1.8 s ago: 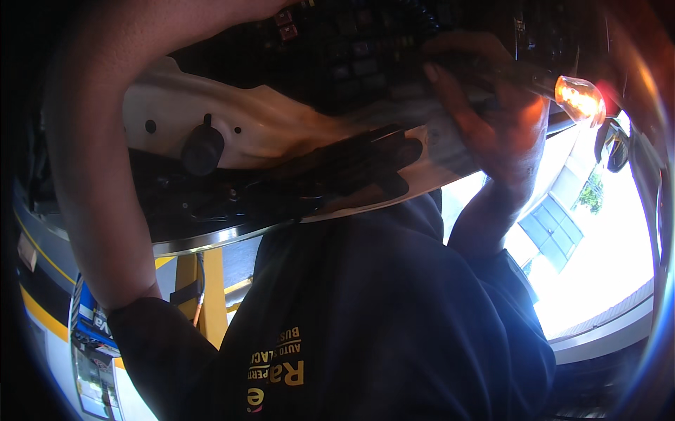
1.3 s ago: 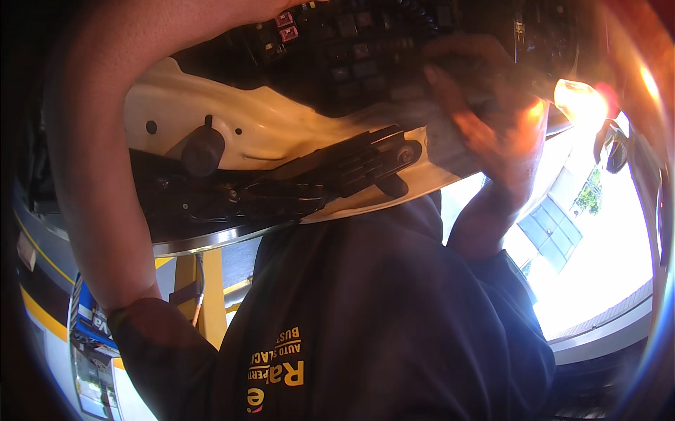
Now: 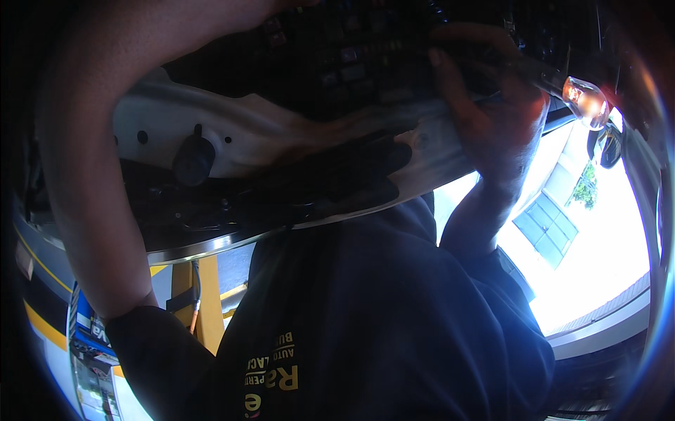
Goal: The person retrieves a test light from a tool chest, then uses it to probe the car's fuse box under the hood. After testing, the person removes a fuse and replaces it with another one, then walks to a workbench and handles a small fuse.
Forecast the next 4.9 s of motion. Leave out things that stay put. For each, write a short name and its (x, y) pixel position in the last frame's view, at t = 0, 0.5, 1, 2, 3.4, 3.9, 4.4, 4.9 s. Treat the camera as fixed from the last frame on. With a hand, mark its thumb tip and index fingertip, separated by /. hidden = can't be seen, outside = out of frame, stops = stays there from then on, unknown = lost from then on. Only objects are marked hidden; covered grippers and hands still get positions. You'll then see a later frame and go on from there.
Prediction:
test light with clear bulb and black coiled cord: (545, 80) (544, 81) (540, 77) (504, 45) (446, 27) (474, 21) stops
left hand: outside outside outside outside (312, 4)/outside outside outside outside
right hand: (438, 59)/(438, 38) (439, 54)/(437, 41) (431, 59)/(432, 48) (430, 50)/(436, 31) (412, 68)/(434, 66) (415, 40)/(428, 35) (406, 39)/(417, 28) (405, 56)/(434, 60)

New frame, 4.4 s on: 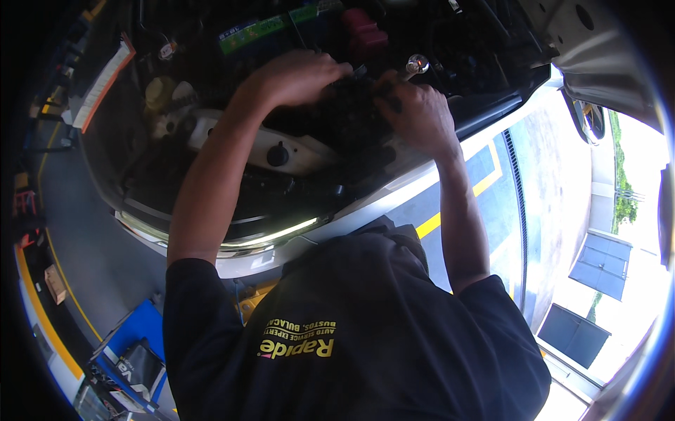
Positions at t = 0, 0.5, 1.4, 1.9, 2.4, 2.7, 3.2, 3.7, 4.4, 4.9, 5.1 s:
left hand: (320, 89)/(342, 74) (328, 92)/(339, 74) (329, 94)/(340, 76) (320, 89)/(343, 74) (325, 93)/(337, 76) (322, 89)/(341, 73) (318, 89)/(341, 74) (319, 90)/(338, 74) (321, 92)/(336, 76) (321, 91)/(327, 81) (320, 89)/(338, 74)
right hand: (382, 101)/(387, 94) (387, 113)/(403, 108) (387, 117)/(402, 107) (376, 105)/(385, 101) (380, 114)/(398, 109) (373, 105)/(388, 101) (378, 106)/(382, 96) (374, 104)/(380, 101) (378, 107)/(376, 97) (377, 115)/(392, 105) (374, 108)/(378, 98)

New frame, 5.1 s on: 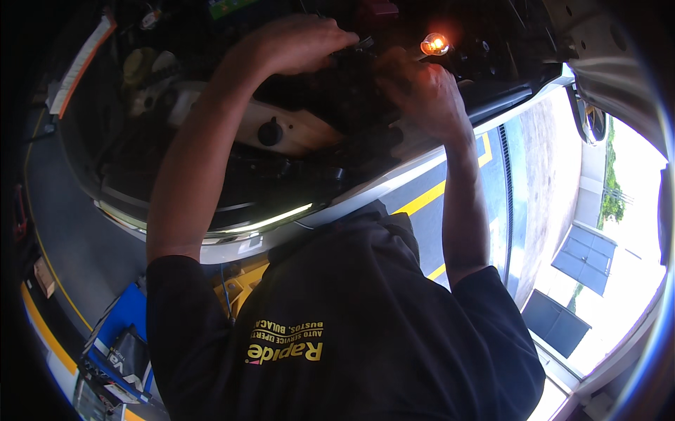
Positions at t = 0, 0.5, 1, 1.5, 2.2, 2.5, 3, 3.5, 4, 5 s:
test light with clear bulb and black coiled cord: (422, 57) (415, 58) (418, 57) (416, 58) (418, 57) (418, 60) (417, 59) (418, 59) (414, 61) (522, 28)
left hand: (324, 57)/(346, 43) (319, 56)/(350, 39) (325, 55)/(328, 49) (319, 59)/(342, 42) (326, 55)/(336, 44) (322, 61)/(344, 41) (320, 55)/(337, 42) (323, 60)/(339, 43) (318, 59)/(338, 43) (322, 10)/outside
right hand: (385, 82)/(390, 71) (383, 81)/(380, 69) (376, 86)/(405, 90) (381, 83)/(378, 70) (381, 89)/(392, 70) (381, 84)/(377, 71) (377, 89)/(396, 83) (380, 84)/(375, 73) (373, 85)/(374, 77) (436, 4)/outside

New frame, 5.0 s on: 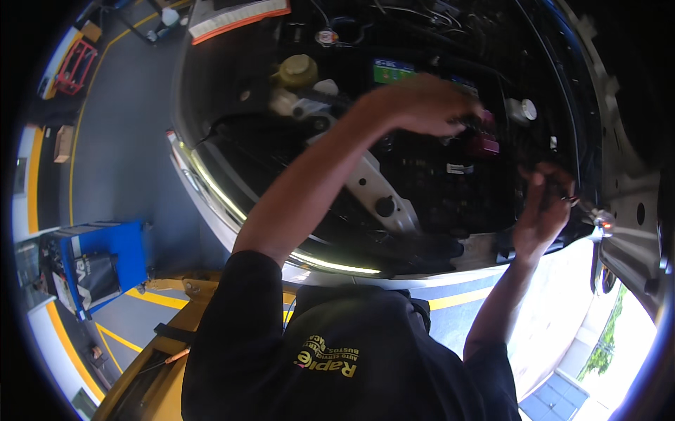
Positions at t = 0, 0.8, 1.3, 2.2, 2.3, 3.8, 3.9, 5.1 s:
test light with clear bulb and black coiled cord: (578, 204) (563, 151) (523, 62) (417, 76) (417, 78) hidden hidden (387, 98)
left hand: (462, 130)/(475, 115) outside outside (395, 37)/(400, 34) (400, 39)/(405, 38) (451, 166)/(440, 163) (447, 166)/(436, 163) (408, 174)/(420, 175)
right hand: (537, 173)/(537, 164) (523, 140)/(529, 131) (513, 87)/(515, 69) (433, 96)/(429, 85) (433, 97)/(429, 86) (471, 185)/(467, 176) (469, 186)/(465, 177) (480, 229)/(465, 204)

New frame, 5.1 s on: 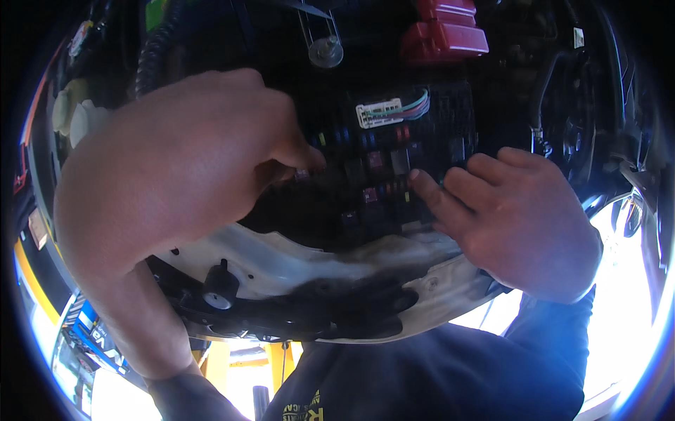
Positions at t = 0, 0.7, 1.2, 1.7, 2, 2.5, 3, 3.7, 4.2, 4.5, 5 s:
left hand: (273, 166)/(305, 151) (268, 168)/(301, 151) (264, 155)/(295, 148) (289, 127)/(319, 122) (281, 135)/(308, 131) (283, 133)/(309, 130) (291, 114)/(314, 113) (285, 99)/(308, 100) (240, 103)/(262, 102) (237, 106)/(261, 106) (244, 103)/(263, 104)
right hand: (462, 216)/(428, 176) (455, 225)/(405, 192) (448, 218)/(408, 190) (432, 243)/(387, 223) (427, 245)/(376, 226) (424, 235)/(370, 218) (429, 233)/(371, 216) (450, 217)/(397, 196) (459, 220)/(432, 184) (446, 220)/(421, 179) (440, 216)/(411, 169)

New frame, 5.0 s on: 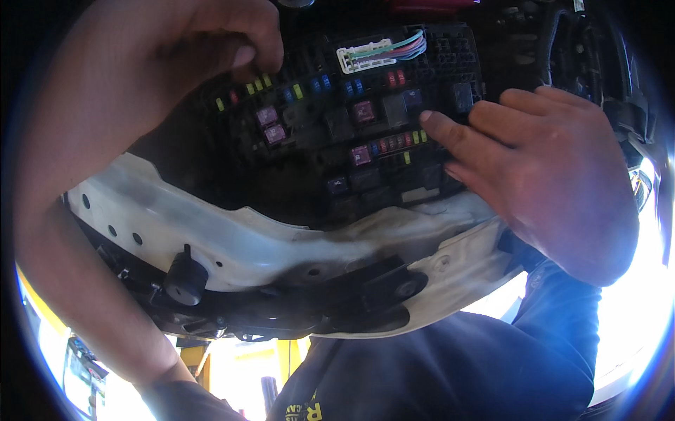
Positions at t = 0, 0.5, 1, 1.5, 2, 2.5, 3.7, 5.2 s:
left hand: (225, 49)/(248, 49) (235, 45)/(253, 45) (254, 52)/(272, 53) (245, 47)/(263, 45) (245, 47)/(264, 43) (208, 59)/(230, 49) outside outside/(287, 5)
right hand: (463, 173)/(430, 117) (483, 155)/(448, 118) (481, 173)/(455, 145) (461, 164)/(460, 132) (458, 165)/(450, 139) (450, 196)/(390, 192) (460, 187)/(399, 179) (433, 79)/(431, 51)

